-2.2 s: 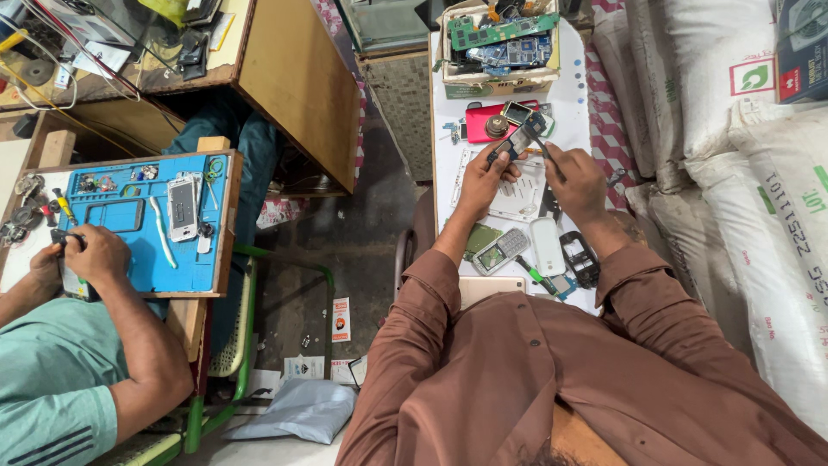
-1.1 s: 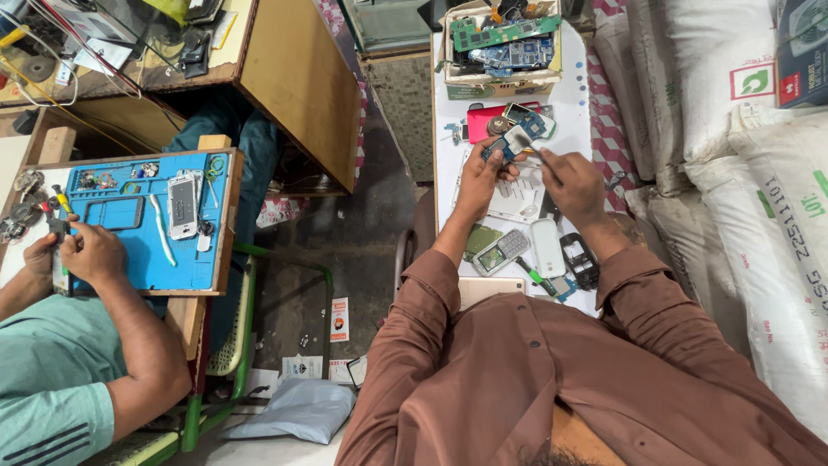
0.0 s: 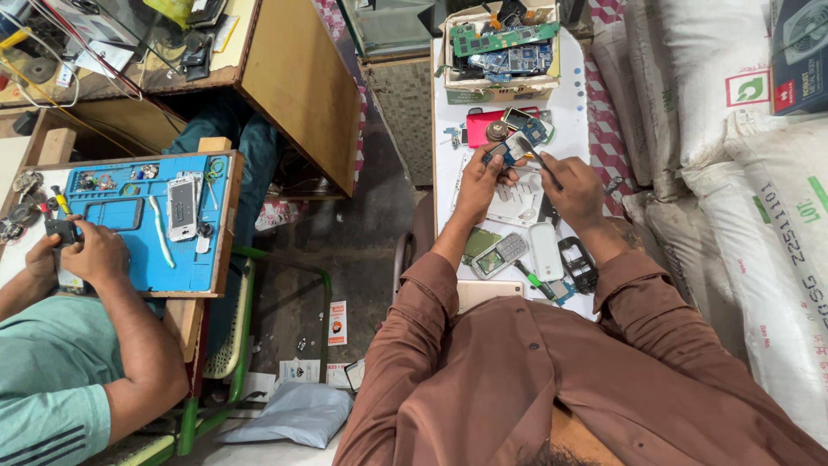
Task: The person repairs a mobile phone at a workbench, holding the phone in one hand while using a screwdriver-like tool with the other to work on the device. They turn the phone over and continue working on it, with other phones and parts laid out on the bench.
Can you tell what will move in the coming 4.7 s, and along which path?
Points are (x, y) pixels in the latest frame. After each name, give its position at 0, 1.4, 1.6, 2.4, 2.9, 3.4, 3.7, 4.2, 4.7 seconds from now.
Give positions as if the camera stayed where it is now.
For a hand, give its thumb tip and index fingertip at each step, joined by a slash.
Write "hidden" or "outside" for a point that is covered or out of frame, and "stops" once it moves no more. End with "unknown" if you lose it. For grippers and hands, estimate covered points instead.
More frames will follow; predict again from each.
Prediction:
thin black-handled brush tool: (543, 164) (532, 170) (532, 171) (536, 171) (539, 169) (528, 174) (528, 174) (538, 170) (546, 162)
right hand: (542, 172)/(543, 154) (537, 178)/(535, 162) (538, 176)/(537, 160) (537, 179)/(538, 165) (539, 176)/(538, 163) (534, 182)/(533, 169) (535, 181)/(535, 168) (539, 176)/(539, 160) (542, 171)/(544, 156)

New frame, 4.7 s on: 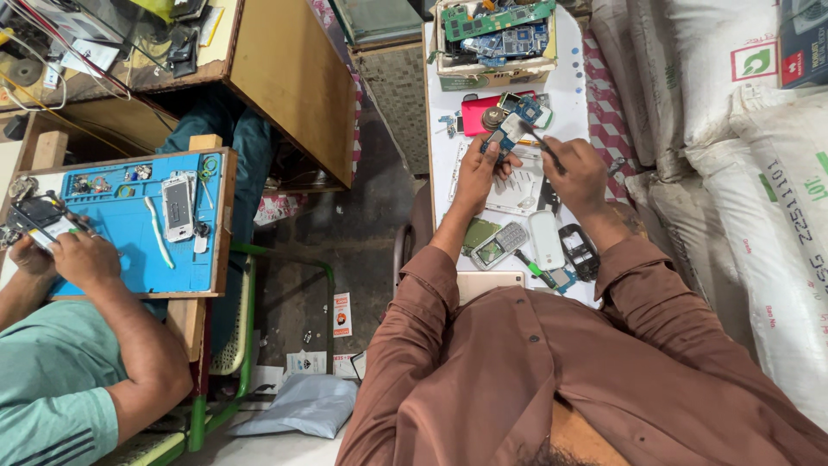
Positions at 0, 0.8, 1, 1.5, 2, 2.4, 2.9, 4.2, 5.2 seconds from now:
left hand: (493, 141)/(505, 142) (504, 147)/(512, 133) (507, 149)/(514, 136) (513, 155)/(517, 136) (511, 152)/(518, 139) (511, 153)/(517, 140) (510, 153)/(517, 139) (509, 152)/(509, 125) (510, 152)/(513, 127)

